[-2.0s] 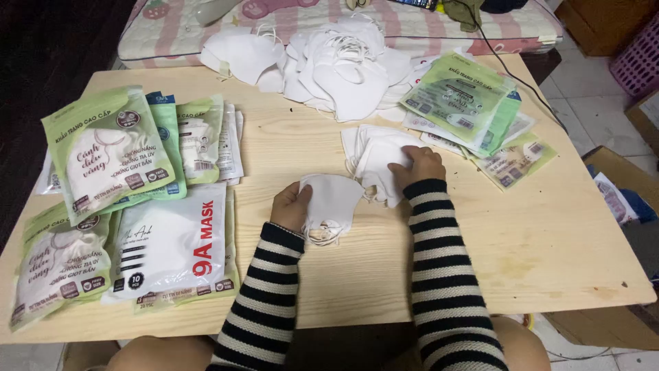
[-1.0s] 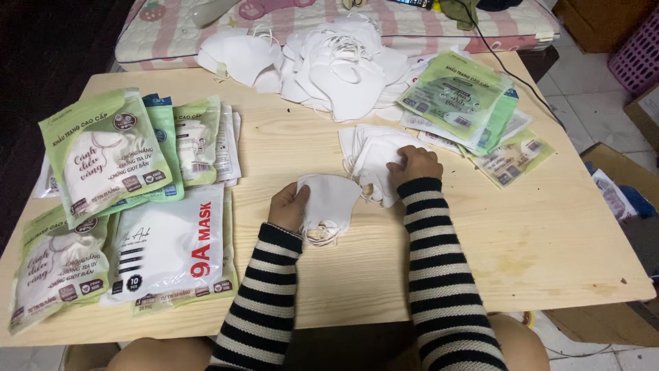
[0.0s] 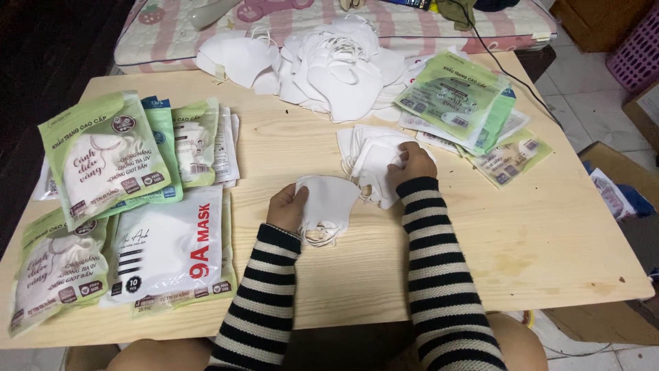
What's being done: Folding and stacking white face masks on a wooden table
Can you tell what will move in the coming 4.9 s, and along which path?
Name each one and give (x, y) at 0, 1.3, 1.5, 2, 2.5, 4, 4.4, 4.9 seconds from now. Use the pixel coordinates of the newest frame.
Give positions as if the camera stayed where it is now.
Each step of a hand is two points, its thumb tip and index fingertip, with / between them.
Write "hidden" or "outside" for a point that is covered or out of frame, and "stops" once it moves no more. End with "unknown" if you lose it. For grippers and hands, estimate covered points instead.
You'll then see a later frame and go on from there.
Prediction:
white face mask: (381, 165) (387, 164) (389, 165) (339, 197) (331, 201) hidden hidden hidden
white face mask: hidden hidden hidden (399, 153) (399, 153) (331, 204) (326, 203) (325, 205)
right hand: (391, 168)/(402, 150) (402, 157)/(409, 140) (408, 153)/(407, 148) (345, 174)/(343, 168) (356, 161)/(358, 157) (337, 179)/(339, 171) (328, 190)/(331, 171) (329, 186)/(332, 179)

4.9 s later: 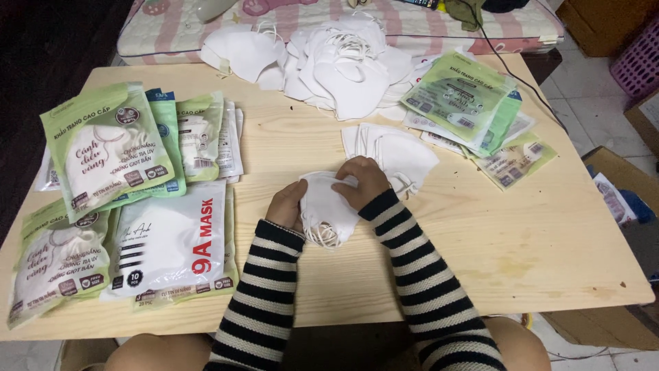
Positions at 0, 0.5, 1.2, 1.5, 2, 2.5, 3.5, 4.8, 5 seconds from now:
white face mask: hidden (406, 157) (394, 159) (394, 159) (387, 159) (322, 196) (336, 197) hidden hidden
white face mask: hidden hidden hidden hidden hidden (405, 159) (396, 160) (330, 195) (335, 198)
left hand: (305, 181)/(314, 182) (310, 181)/(319, 181) (315, 184)/(319, 180) (315, 185)/(319, 180) (306, 181)/(309, 178) (304, 174)/(314, 175) (314, 193)/(321, 178) (311, 181)/(313, 178) (313, 184)/(315, 181)
right hand: (334, 184)/(337, 177) (341, 182)/(344, 174) (399, 163)/(407, 155) (403, 164)/(404, 162) (396, 158)/(393, 149) (335, 191)/(333, 185) (411, 170)/(414, 159) (349, 188)/(345, 177) (389, 162)/(392, 152)

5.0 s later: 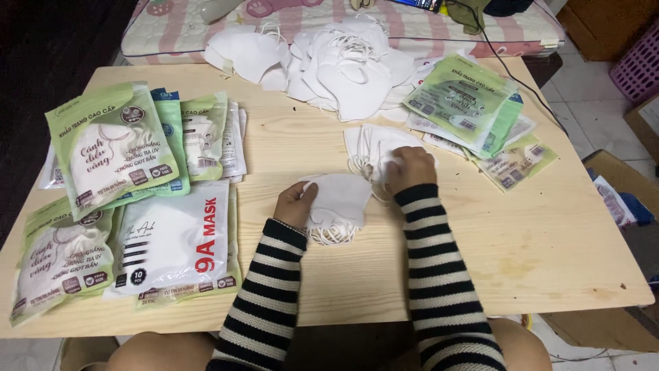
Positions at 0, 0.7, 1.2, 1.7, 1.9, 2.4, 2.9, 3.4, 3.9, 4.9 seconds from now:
white face mask: (393, 157) (394, 162) (332, 198) (340, 197) (341, 196) (339, 188) hidden hidden hidden hidden
white face mask: hidden hidden (405, 157) (394, 156) (395, 156) (398, 155) (332, 194) (336, 198) stops
left hand: (316, 184)/(318, 182) (314, 182)/(318, 183) (309, 175)/(323, 183) (317, 183)/(320, 182) (314, 186)/(315, 186) (306, 176)/(312, 169) (308, 179)/(317, 179) (322, 185)/(327, 179) (313, 181)/(322, 186) (319, 188)/(320, 179)
right hand: (391, 163)/(394, 153) (401, 158)/(406, 148) (345, 197)/(343, 188) (395, 170)/(404, 155) (397, 171)/(405, 161) (403, 153)/(408, 142) (343, 200)/(342, 190) (345, 187)/(346, 170) (345, 192)/(342, 167) (402, 168)/(409, 160)

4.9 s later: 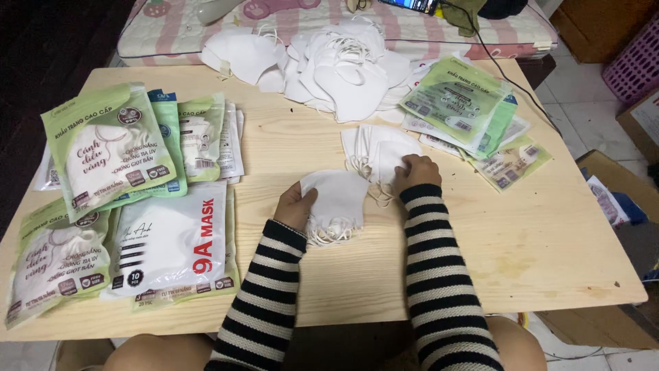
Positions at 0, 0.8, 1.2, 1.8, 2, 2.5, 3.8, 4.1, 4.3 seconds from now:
white face mask: (392, 156) (389, 162) (328, 196) (337, 194) (337, 194) (338, 195) hidden hidden hidden
white face mask: hidden hidden (398, 156) (390, 152) (390, 153) (392, 157) (337, 197) stops
right hand: (398, 169)/(405, 161) (400, 156)/(403, 154) (347, 193)/(350, 190) (394, 169)/(398, 157) (395, 171)/(402, 160) (409, 156)/(411, 151) (371, 170)/(370, 162) (396, 169)/(398, 158) (406, 160)/(402, 154)

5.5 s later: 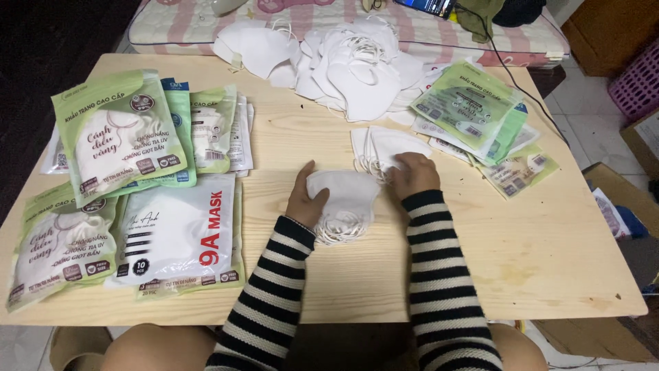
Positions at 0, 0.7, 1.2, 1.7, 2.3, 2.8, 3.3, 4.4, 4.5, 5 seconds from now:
white face mask: (394, 149) (380, 162) (347, 195) (349, 188) (344, 192) hidden hidden hidden hidden hidden
white face mask: hidden hidden (395, 147) (395, 148) (383, 154) (336, 193) (345, 194) hidden hidden hidden
white face mask: hidden hidden hidden hidden hidden (395, 149) (393, 149) (344, 193) stops
left hand: (325, 189)/(310, 163) (324, 174)/(333, 181) (327, 185)/(329, 182) (323, 179)/(331, 172) (314, 180)/(322, 174) (309, 176)/(319, 176) (319, 182)/(323, 178) (315, 182)/(322, 178) (319, 184)/(326, 179) (326, 188)/(330, 183)
right hand: (392, 169)/(395, 156) (387, 166)/(381, 163) (383, 168)/(382, 159) (401, 165)/(401, 159) (387, 163)/(384, 158) (351, 197)/(347, 192) (390, 172)/(385, 160) (360, 174)/(364, 163) (356, 177)/(368, 154) (380, 167)/(384, 155)

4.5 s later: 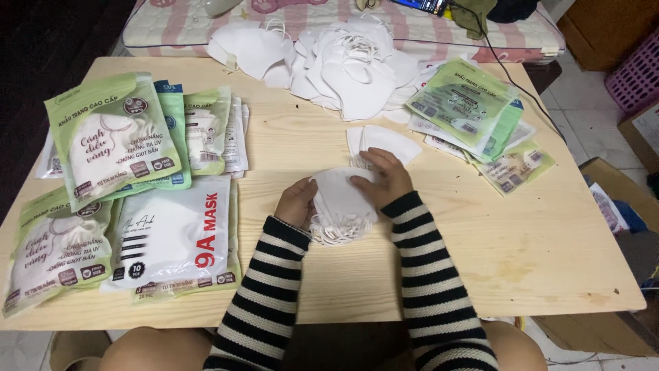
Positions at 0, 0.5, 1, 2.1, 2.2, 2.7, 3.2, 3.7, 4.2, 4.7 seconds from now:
white face mask: (391, 143) (388, 146) (385, 152) (345, 194) (346, 194) hidden hidden hidden hidden hidden
white face mask: hidden hidden hidden (385, 150) (383, 149) (336, 193) (342, 195) (350, 192) (347, 194) hidden
white face mask: hidden hidden hidden hidden hidden (387, 147) (387, 147) (385, 146) (377, 147) (343, 195)
right hand: (352, 177)/(363, 153) (376, 166)/(380, 154) (401, 158)/(402, 156) (392, 173)/(387, 163) (402, 161)/(395, 152) (353, 201)/(344, 192) (380, 172)/(374, 158) (389, 167)/(390, 159) (402, 147)/(402, 146) (370, 168)/(368, 166)

